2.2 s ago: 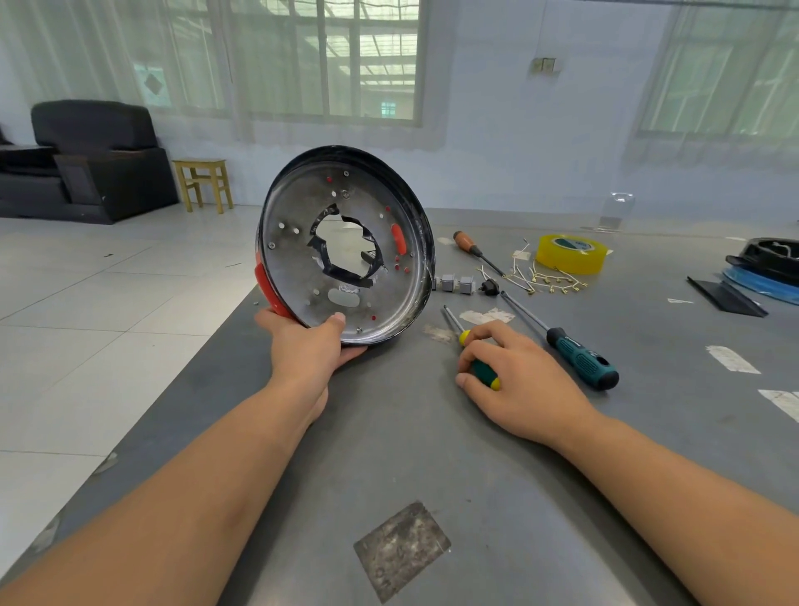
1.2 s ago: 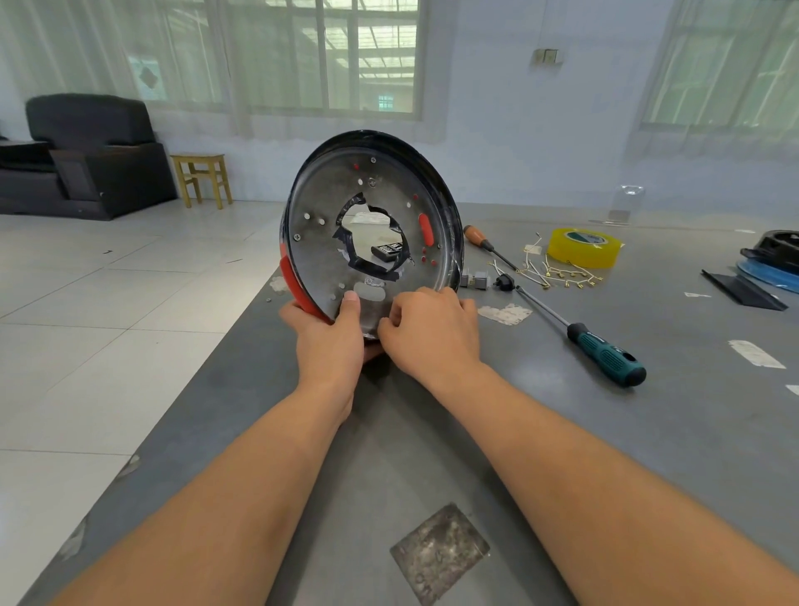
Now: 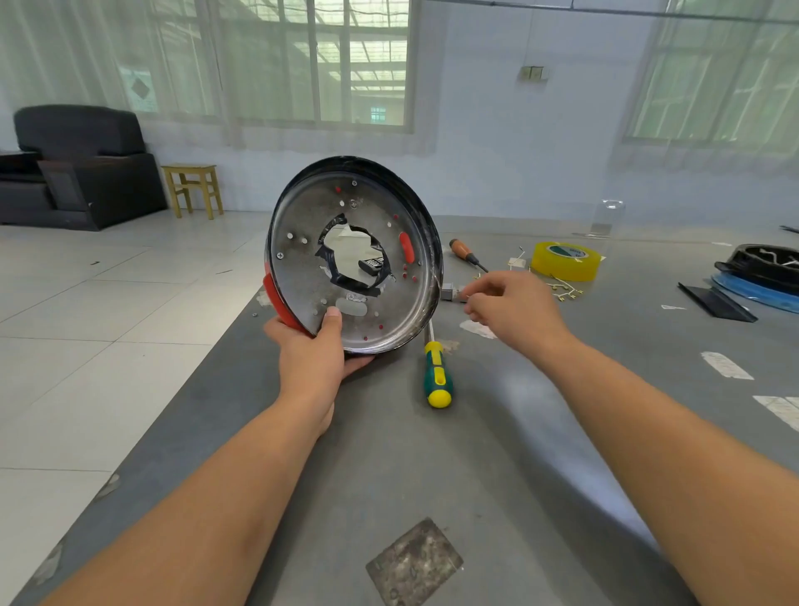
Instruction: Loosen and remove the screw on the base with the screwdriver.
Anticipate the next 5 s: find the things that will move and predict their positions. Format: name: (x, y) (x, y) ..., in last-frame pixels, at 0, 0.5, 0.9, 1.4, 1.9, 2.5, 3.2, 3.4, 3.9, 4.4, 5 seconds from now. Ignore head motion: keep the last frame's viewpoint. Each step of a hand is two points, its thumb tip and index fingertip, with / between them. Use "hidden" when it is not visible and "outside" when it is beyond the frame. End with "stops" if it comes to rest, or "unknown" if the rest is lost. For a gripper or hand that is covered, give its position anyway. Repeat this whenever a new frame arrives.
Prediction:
round red and black metal base: (353, 255) (355, 254) (356, 256) (359, 256) (383, 263) (347, 237) (355, 243) (346, 242) (339, 245) (320, 248) (330, 256)
yellow and green screwdriver: (436, 369) (436, 369) (436, 369) (436, 369) (436, 369) (436, 369) (436, 369) (436, 369) (430, 374) (449, 338) (473, 317)
left hand: (331, 309)/(305, 311) (339, 309)/(315, 306) (339, 310)/(311, 303) (337, 308)/(314, 304) (298, 280)/(328, 298) (353, 318)/(336, 312) (349, 318)/(324, 303) (345, 316)/(316, 307) (342, 317)/(314, 303) (335, 320)/(309, 309) (336, 331)/(308, 316)
right hand: (475, 304)/(463, 300) (558, 313)/(560, 311) (528, 310)/(529, 307) (541, 289)/(538, 283) (462, 269)/(452, 279) (404, 284)/(416, 290) (423, 298)/(419, 306) (420, 361)/(422, 322) (411, 394)/(408, 373) (431, 348)/(446, 325) (475, 308)/(505, 293)

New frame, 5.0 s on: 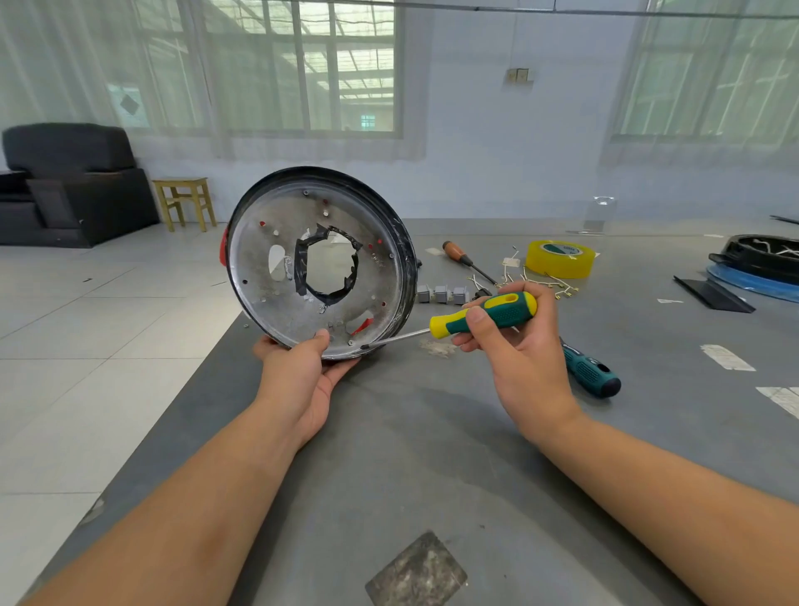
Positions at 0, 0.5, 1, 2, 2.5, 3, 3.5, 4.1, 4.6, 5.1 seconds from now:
yellow and green screwdriver: (468, 319) (458, 325) (457, 325) (432, 349) (422, 351) (420, 348) (426, 343) (429, 352) (435, 347) (438, 347)
right hand: (470, 309)/(500, 293) (458, 322)/(485, 301) (454, 326)/(483, 304) (444, 330)/(457, 348) (437, 364)/(433, 340) (442, 332)/(433, 318) (434, 327)/(448, 329) (435, 335)/(441, 334) (453, 354)/(453, 326) (463, 348)/(462, 317)

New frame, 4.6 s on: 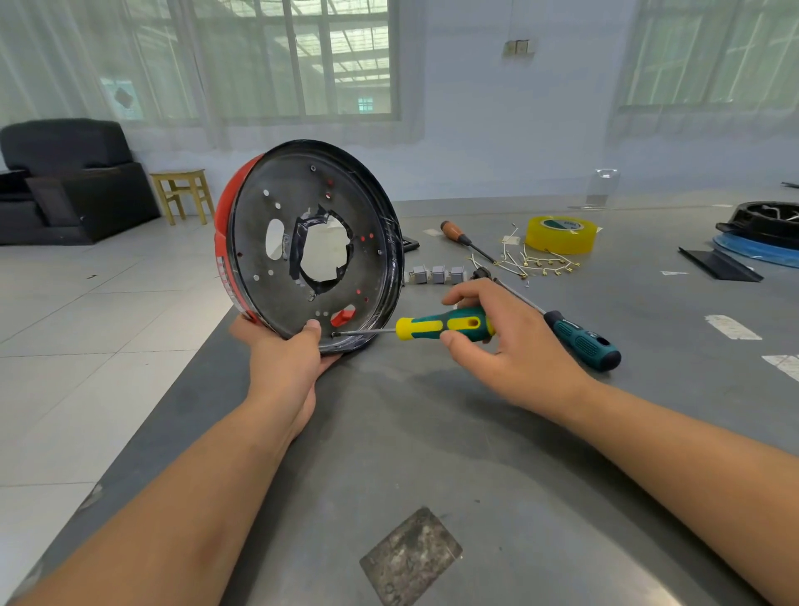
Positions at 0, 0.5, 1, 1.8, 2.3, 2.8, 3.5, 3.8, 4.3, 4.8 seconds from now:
yellow and green screwdriver: (429, 326) (431, 326) (432, 327) (429, 326) (435, 326) (440, 328) (480, 316) (455, 344) (457, 350) (459, 357)
right hand: (446, 331)/(446, 303) (456, 325)/(455, 293) (453, 319)/(451, 293) (445, 326)/(454, 287) (447, 310)/(455, 287) (457, 335)/(456, 311) (490, 319)/(486, 307) (465, 354)/(456, 331) (395, 343)/(404, 339) (348, 323)/(357, 339)

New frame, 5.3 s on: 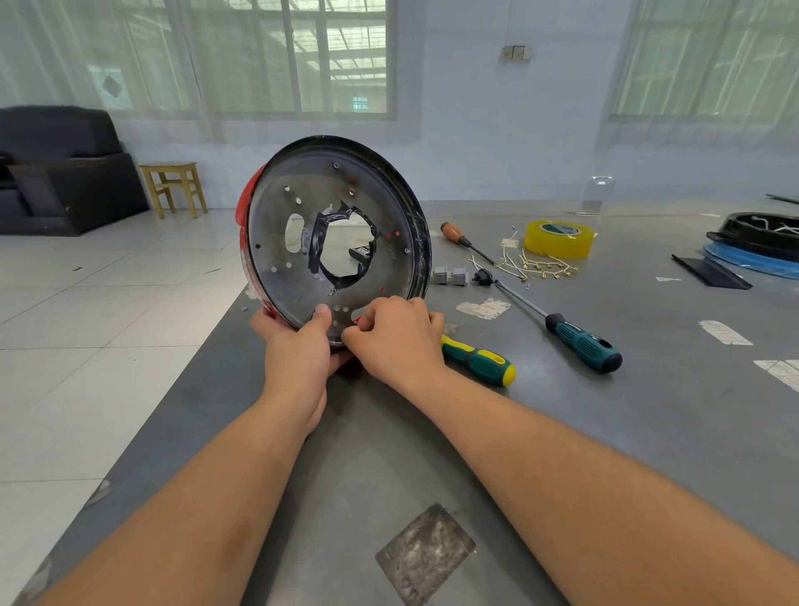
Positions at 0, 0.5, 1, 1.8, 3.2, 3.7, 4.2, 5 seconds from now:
round red and black metal base: (337, 242) (334, 244) (338, 243) (333, 244) (351, 241) (349, 240) (347, 240) (361, 238)
left hand: (321, 309)/(293, 303) (320, 311)/(291, 305) (321, 309)/(293, 306) (321, 310)/(292, 304) (339, 303)/(318, 297) (340, 304)/(319, 295) (338, 305)/(317, 296) (338, 295)/(319, 285)
right hand: (351, 324)/(360, 332) (355, 321)/(362, 337) (352, 325)/(361, 337) (361, 315)/(370, 327) (547, 297)/(549, 294) (525, 289)/(530, 288) (529, 285)/(532, 287) (470, 248)/(463, 253)

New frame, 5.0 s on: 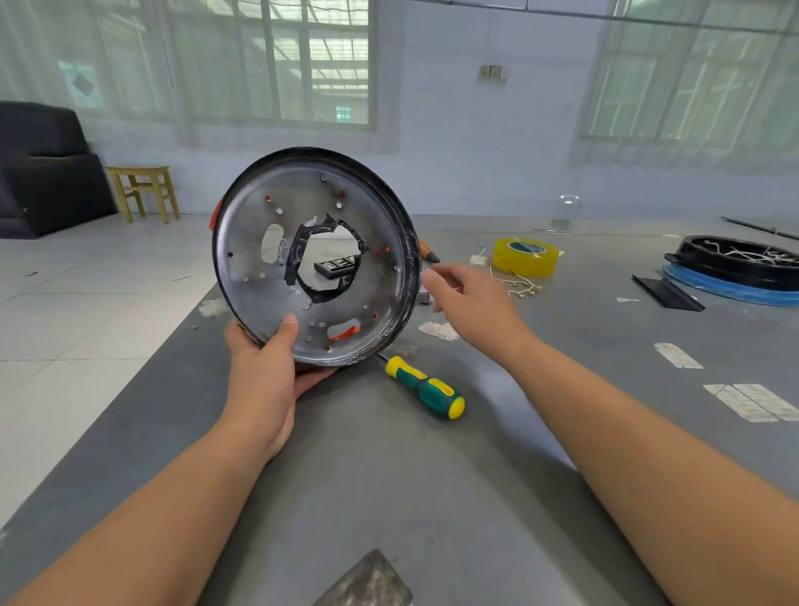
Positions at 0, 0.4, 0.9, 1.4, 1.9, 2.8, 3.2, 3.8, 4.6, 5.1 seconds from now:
round red and black metal base: (316, 257) (334, 245) (329, 255) (303, 234) (294, 240) (264, 246) (244, 251) (273, 250) (305, 250) (297, 248)
yellow and green screwdriver: (417, 381) (417, 381) (417, 381) (417, 381) (417, 381) (395, 390) (396, 380) (395, 381) (393, 389) (377, 371)
small silver screw: (397, 267) (397, 267) (397, 267) (397, 267) (397, 267) (397, 267) (397, 267) (397, 267) (304, 343) (301, 347)
left hand: (290, 317)/(269, 306) (286, 291)/(298, 306) (278, 292)/(296, 301) (313, 313)/(312, 307) (300, 324)/(286, 310) (275, 330)/(263, 309) (262, 336)/(263, 322) (278, 339)/(277, 329) (281, 334)/(269, 312) (280, 334)/(269, 315)
right hand: (429, 270)/(424, 274) (416, 295)/(403, 296) (412, 287)/(408, 301) (351, 316)/(356, 299) (390, 308)/(386, 315) (391, 397)/(376, 366) (394, 388)/(375, 358) (390, 386)/(378, 361) (377, 379)/(373, 387) (388, 371)/(379, 355)

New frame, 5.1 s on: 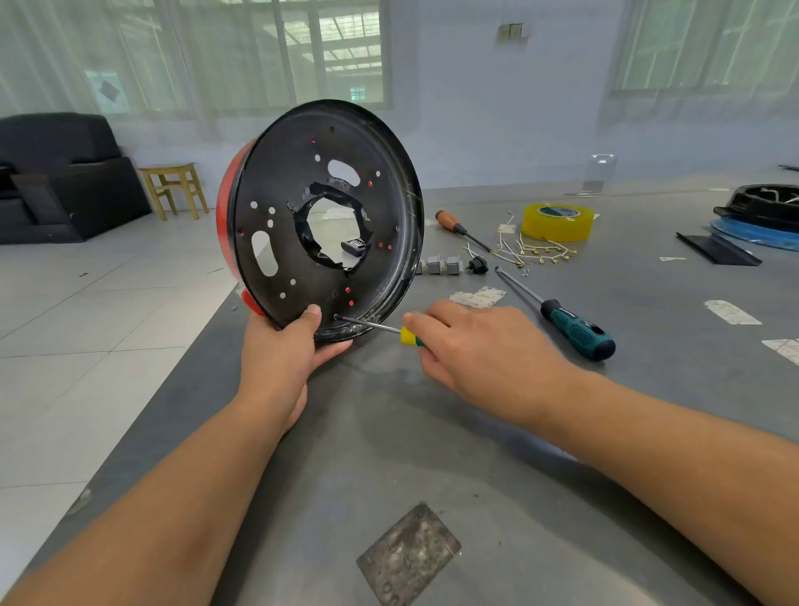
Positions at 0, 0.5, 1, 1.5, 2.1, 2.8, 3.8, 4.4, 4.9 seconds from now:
round red and black metal base: (325, 222) (319, 231) (317, 237) stops
yellow and green screwdriver: (412, 337) (419, 329) (424, 312) (426, 304) (435, 309) (431, 304) (435, 309) (437, 316) (450, 309)
right hand: (423, 336)/(412, 322) (435, 315)/(431, 295) (445, 274)/(453, 297) (435, 306)/(438, 283) (451, 317)/(441, 281) (443, 309)/(454, 285) (448, 316)/(455, 277) (447, 311)/(445, 293) (462, 309)/(456, 296)

